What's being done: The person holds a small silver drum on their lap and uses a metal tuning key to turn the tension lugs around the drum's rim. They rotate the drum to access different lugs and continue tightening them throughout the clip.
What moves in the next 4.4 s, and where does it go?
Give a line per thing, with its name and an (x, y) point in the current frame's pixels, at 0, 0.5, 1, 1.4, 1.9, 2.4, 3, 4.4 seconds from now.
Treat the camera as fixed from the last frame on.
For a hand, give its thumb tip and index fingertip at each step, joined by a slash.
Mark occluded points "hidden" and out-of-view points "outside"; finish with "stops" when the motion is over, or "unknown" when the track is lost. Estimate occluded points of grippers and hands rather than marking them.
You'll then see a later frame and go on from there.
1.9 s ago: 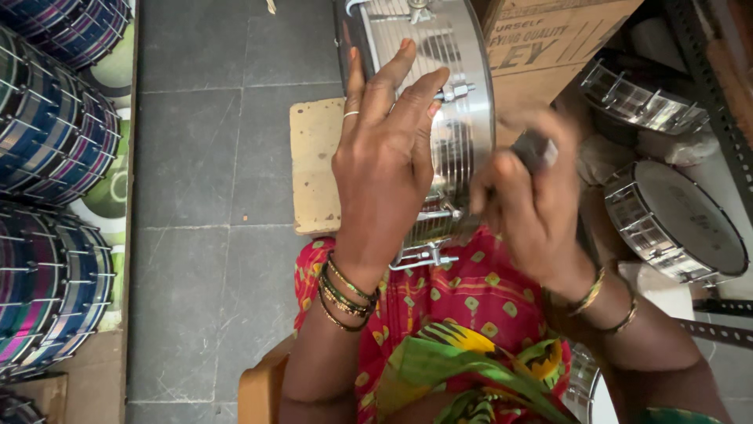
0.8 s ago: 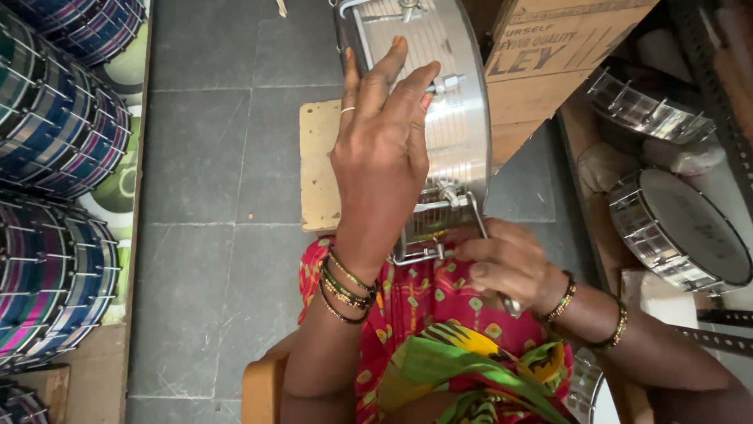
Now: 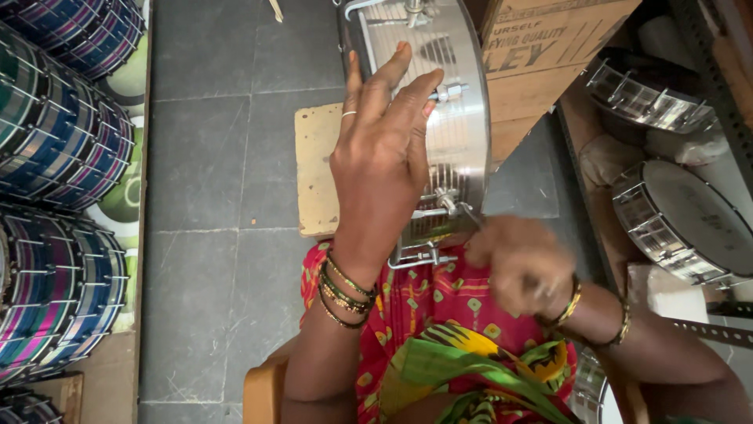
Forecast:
small silver drum with hook lugs: (428, 124) (438, 122) (434, 123) (422, 123) (423, 121) (426, 126) (418, 127) (412, 134)
metal wrench (tuning key): (500, 245) (532, 171) (480, 262) (555, 256) (488, 254) (564, 197) (504, 210) (504, 255)
left hand: (424, 105)/(437, 71) (432, 105)/(446, 73) (430, 105)/(440, 75) (411, 106)/(422, 76) (415, 103)/(424, 70) (417, 114)/(432, 83) (411, 111)/(424, 79) (400, 119)/(412, 87)
right hand: (498, 255)/(485, 248) (533, 164)/(524, 134) (469, 294)/(463, 280) (585, 240)/(513, 265) (465, 268)/(472, 252) (543, 194)/(591, 126) (490, 203)/(486, 181) (528, 267)/(478, 256)

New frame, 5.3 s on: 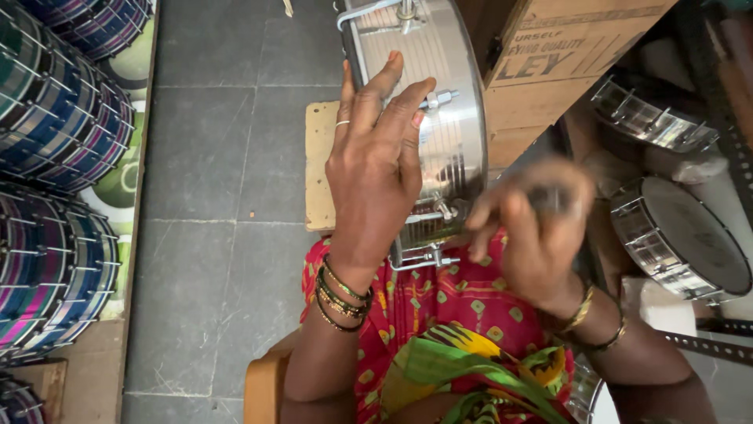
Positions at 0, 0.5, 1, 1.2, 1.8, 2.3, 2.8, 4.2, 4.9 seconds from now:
small silver drum with hook lugs: (426, 127) (433, 127) (436, 126) (440, 127) (441, 126) (443, 126) (427, 128) (424, 126) (454, 133)
metal wrench (tuning key): (518, 204) (496, 262) (550, 215) (493, 262) (500, 263) (540, 206) (509, 204) (513, 244) (542, 184)
left hand: (413, 117)/(430, 83) (422, 117)/(439, 84) (428, 121)/(448, 90) (432, 116)/(451, 85) (430, 117)/(452, 85) (432, 122)/(455, 91) (414, 116)/(430, 87) (409, 113)/(423, 79) (443, 129)/(466, 96)
right hand: (506, 205)/(506, 179) (502, 273)/(467, 274) (537, 216)/(543, 187) (487, 274)/(486, 260) (500, 283)/(486, 270) (530, 202)/(537, 165) (499, 194)/(506, 181) (506, 241)/(516, 226) (547, 164)/(525, 160)

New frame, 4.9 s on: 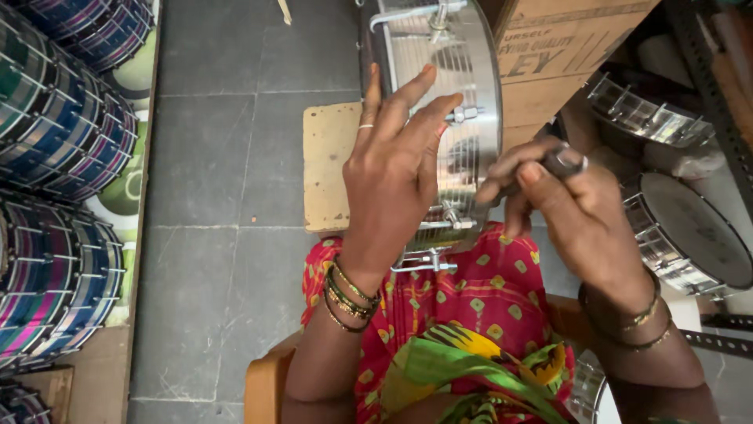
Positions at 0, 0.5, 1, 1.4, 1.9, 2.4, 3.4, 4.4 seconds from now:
small silver drum with hook lugs: (440, 132) (433, 125) (428, 120) (436, 122) (441, 119) (451, 120) (434, 117) (448, 116)
metal wrench (tuning key): (529, 179) (556, 200) (504, 239) (527, 166) (507, 235) (513, 145) (492, 236) (530, 165)
left hand: (430, 129)/(450, 96) (423, 110)/(441, 79) (417, 97)/(432, 67) (421, 108)/(439, 74) (424, 103)/(448, 67) (439, 116)/(468, 75) (422, 94)/(442, 60) (427, 114)/(462, 77)
right hand: (533, 159)/(512, 155) (593, 184)/(574, 169) (521, 270)/(495, 244) (534, 140)/(531, 125) (507, 246)/(507, 235) (514, 118)/(511, 110) (503, 272)/(485, 258) (540, 156)/(542, 131)

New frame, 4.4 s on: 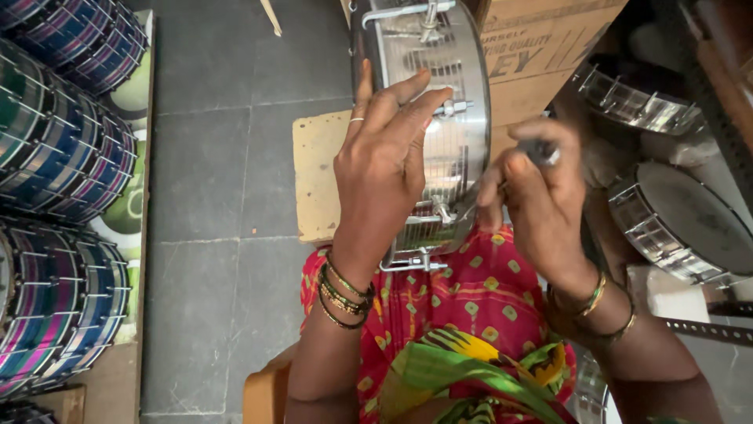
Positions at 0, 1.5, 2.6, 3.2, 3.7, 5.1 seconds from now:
small silver drum with hook lugs: (429, 130) (428, 128) (417, 134) (390, 161) (389, 170) (383, 173)
metal wrench (tuning key): (513, 174) (468, 244) (488, 183) (550, 235) (511, 206) (454, 183)
left hand: (409, 127)/(440, 91) (419, 116)/(441, 83) (398, 140)/(424, 91) (395, 220)/(405, 198) (406, 246)/(414, 232) (393, 238)/(400, 220)
right hand: (522, 165)/(524, 140) (489, 267)/(453, 254) (480, 175)/(481, 146) (564, 233)/(583, 188) (508, 193)/(516, 154) (454, 172)/(448, 139)

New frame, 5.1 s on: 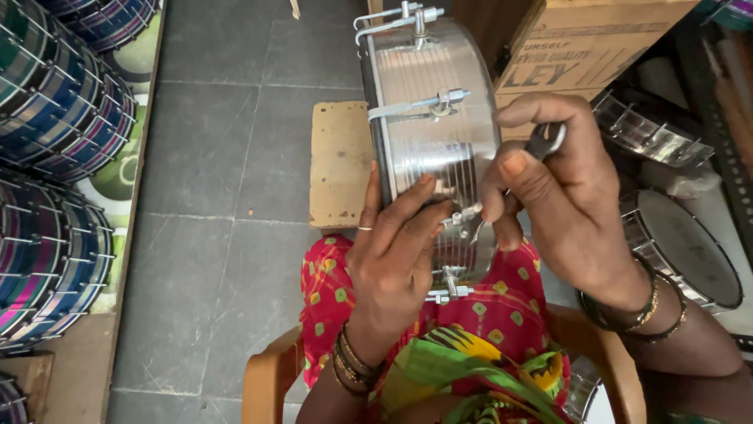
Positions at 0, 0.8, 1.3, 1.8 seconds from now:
metal wrench (tuning key): (518, 168) (479, 150) (481, 270) (517, 166)
right hand: (522, 156)/(518, 124) (469, 134)/(452, 107) (462, 305)/(468, 322) (522, 153)/(519, 121)

